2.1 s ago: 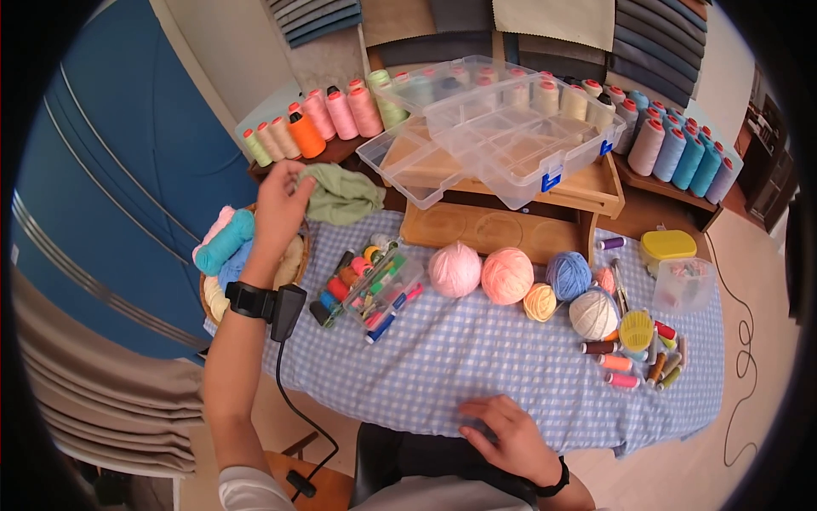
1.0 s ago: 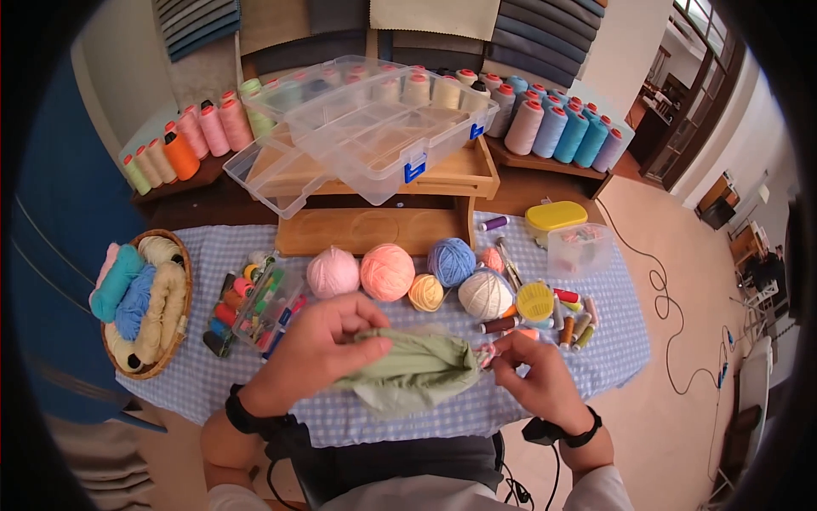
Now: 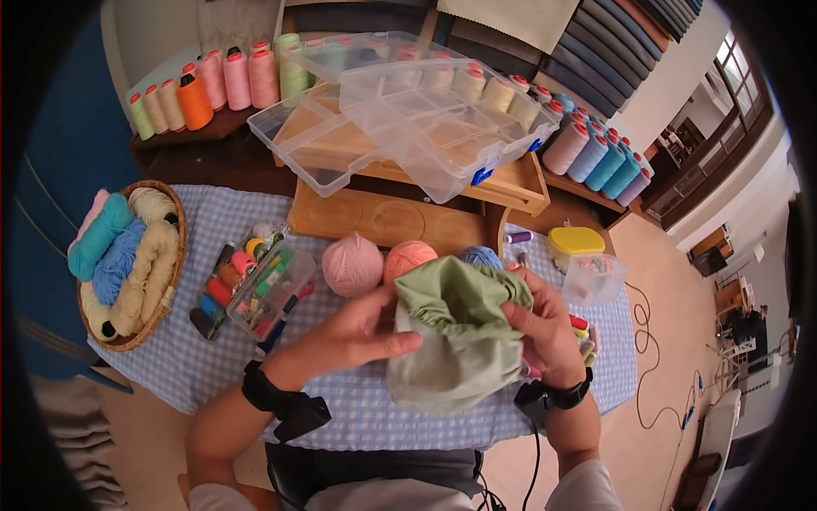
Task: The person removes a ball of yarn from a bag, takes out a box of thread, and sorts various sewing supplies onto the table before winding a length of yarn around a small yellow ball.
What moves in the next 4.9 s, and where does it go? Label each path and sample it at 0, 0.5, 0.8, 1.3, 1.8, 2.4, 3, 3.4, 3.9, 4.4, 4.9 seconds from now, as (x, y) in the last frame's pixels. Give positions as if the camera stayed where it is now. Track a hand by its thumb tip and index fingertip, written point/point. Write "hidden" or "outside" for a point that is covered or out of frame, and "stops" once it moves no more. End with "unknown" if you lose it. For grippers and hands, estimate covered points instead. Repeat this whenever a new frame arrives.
green drawstring cloth bag: (456, 332) (446, 347) (439, 345) (423, 338) (438, 334) (421, 386) (457, 324) (410, 343) (456, 389) (428, 393) (415, 393)
left hand: (420, 341)/(432, 291) (436, 361)/(431, 345) (398, 314)/(406, 307) (412, 313)/(430, 298) (404, 327)/(424, 312) (388, 324)/(408, 331) (359, 302)/(394, 292) (319, 329)/(352, 291) (357, 421)/(379, 392) (404, 400)/(376, 384) (426, 406)/(397, 405)
right hand: (501, 303)/(491, 284) (464, 353)/(497, 340) (468, 361)/(480, 349) (433, 434)/(432, 413) (460, 344)/(478, 334) (463, 371)/(428, 382) (504, 362)/(467, 309) (490, 402)/(471, 382) (527, 361)/(518, 333) (526, 373)/(505, 347) (479, 370)/(464, 349)

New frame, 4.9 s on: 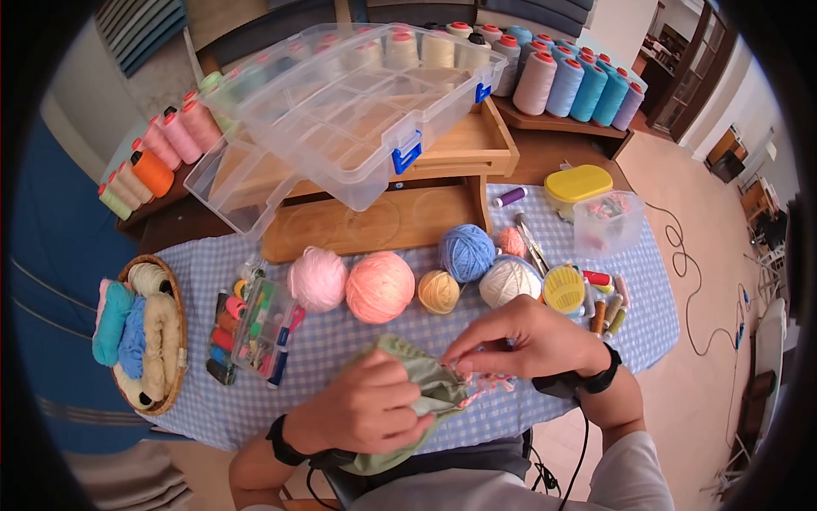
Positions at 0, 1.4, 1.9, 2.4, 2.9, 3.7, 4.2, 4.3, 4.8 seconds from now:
green drawstring cloth bag: (406, 409) (386, 423) (381, 417) (378, 418) (374, 429) stops
white yarn ball: (511, 282) (505, 288) (537, 258) (643, 293) (470, 340) (392, 352) (402, 365) (405, 370) (403, 358)
left hand: (425, 417)/(389, 424) (402, 404)/(400, 387) (404, 374)/(401, 355) (400, 370)/(401, 348) (399, 412)/(398, 349) (405, 398)/(408, 310) (421, 408)/(420, 327) (425, 407)/(422, 329) (420, 394)/(420, 318)
right hand: (468, 376)/(452, 353) (508, 323)/(501, 252) (514, 302)/(536, 195) (722, 314)/(619, 233) (471, 399)/(448, 300) (467, 317)/(464, 308) (458, 352)/(443, 315) (439, 383)/(422, 344) (456, 329)/(456, 315)

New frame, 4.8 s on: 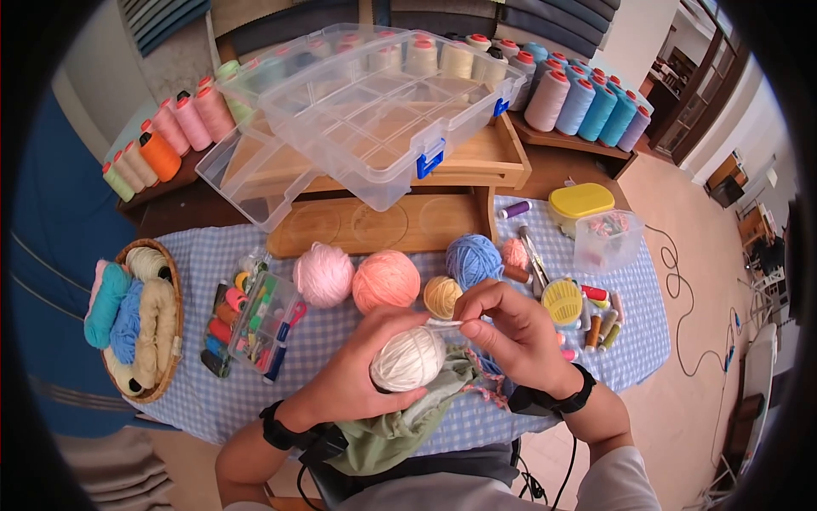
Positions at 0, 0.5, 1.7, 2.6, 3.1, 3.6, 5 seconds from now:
white yarn ball: (408, 359) (405, 354) (361, 327) (379, 329) (355, 305) (399, 335) (387, 341)
left hand: (422, 395)/(426, 321) (423, 388)/(416, 315) (317, 324)/(376, 285) (364, 345)/(388, 292) (334, 308)/(368, 273) (409, 381)/(401, 292) (403, 375)/(378, 297)
right hand: (463, 332)/(463, 319) (449, 392)/(445, 382) (533, 257)/(567, 205) (538, 242)/(522, 285) (535, 240)/(527, 262) (446, 372)/(439, 284) (467, 359)/(456, 354)

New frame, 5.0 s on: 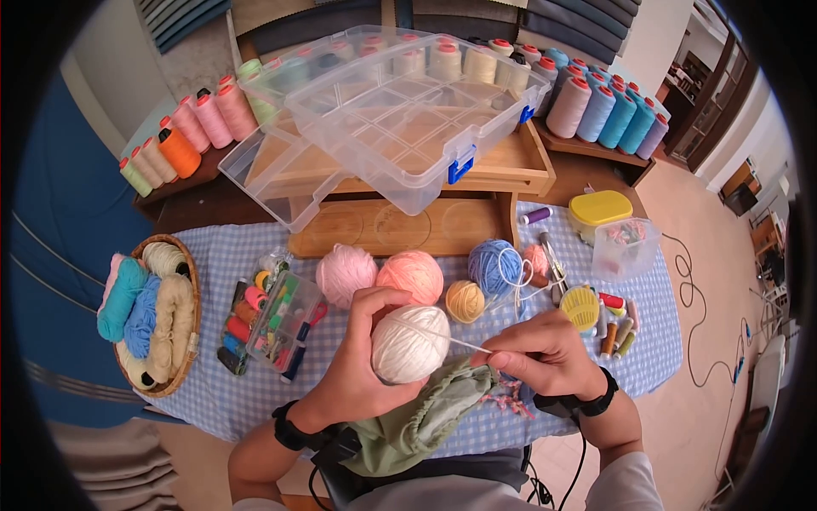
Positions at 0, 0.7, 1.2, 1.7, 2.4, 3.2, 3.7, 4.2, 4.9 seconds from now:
white yarn ball: (411, 344) (432, 351) (436, 356) (427, 345) (422, 340) (447, 400) (437, 381) (432, 367) (426, 354)
left hand: (425, 377)/(404, 301) (448, 398)/(427, 313) (450, 411)/(433, 313) (404, 359)/(428, 309) (388, 321)/(440, 306) (450, 453)/(470, 369) (458, 414)/(448, 344) (459, 401)/(434, 328) (435, 371)/(418, 317)
right hand: (490, 363)/(479, 358) (467, 400)/(457, 394) (463, 407)/(454, 404) (454, 406)/(437, 396) (456, 396)/(443, 388) (463, 362)/(475, 370) (474, 367)/(469, 360) (473, 394)/(464, 386) (464, 414)/(456, 405)

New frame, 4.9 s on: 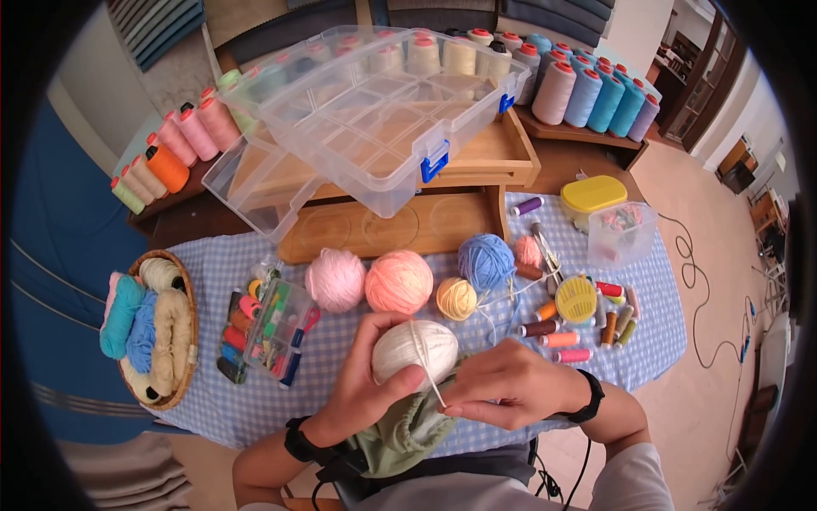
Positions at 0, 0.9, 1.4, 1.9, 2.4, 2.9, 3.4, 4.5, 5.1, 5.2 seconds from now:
white yarn ball: (415, 355) (432, 356) (427, 354) (409, 356) (410, 359) (432, 401) (418, 362) (417, 366) (412, 361) (412, 362)
left hand: (423, 373)/(407, 318) (420, 368)/(429, 314) (424, 372)/(419, 319) (386, 351)/(404, 313) (373, 341)/(416, 324) (434, 431)/(457, 370) (446, 391)/(417, 326) (442, 410)/(391, 331) (421, 387)/(390, 324) (408, 374)/(391, 325)
right hand: (456, 415)/(447, 406) (464, 401)/(455, 394) (455, 401)/(447, 395) (450, 408)/(442, 399) (450, 408)/(441, 401) (456, 357)/(455, 349) (462, 376)/(460, 369) (458, 401)/(449, 395) (452, 404)/(446, 398) (452, 405)/(444, 399)

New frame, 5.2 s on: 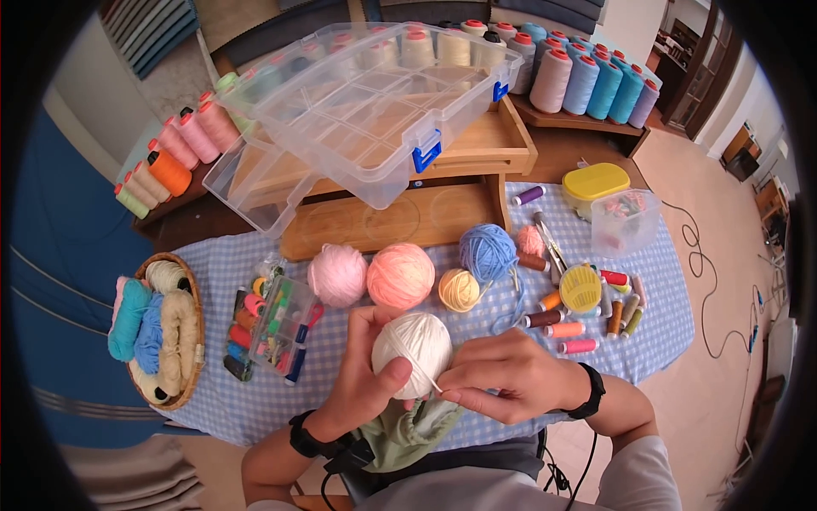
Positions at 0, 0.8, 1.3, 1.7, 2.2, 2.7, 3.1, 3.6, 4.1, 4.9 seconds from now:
white yarn ball: (412, 354) (407, 360) (410, 347) (407, 352) (404, 354) (418, 373) (428, 369) (442, 379) (438, 378) (422, 355)
left hand: (408, 366)/(392, 318) (361, 341)/(420, 318) (360, 330)/(422, 314) (363, 334)/(425, 321) (372, 343)/(425, 323) (395, 373)/(425, 336) (449, 408)/(436, 326) (455, 414)/(438, 337) (453, 411)/(428, 349) (448, 381)/(407, 326)
right hand: (453, 397)/(445, 391) (455, 407)/(443, 400) (451, 407)/(440, 401) (449, 409)/(436, 402) (449, 404)/(440, 398) (454, 361)/(452, 352) (458, 338)/(463, 335) (462, 360)/(457, 351) (463, 372)/(454, 365) (461, 376)/(460, 372)

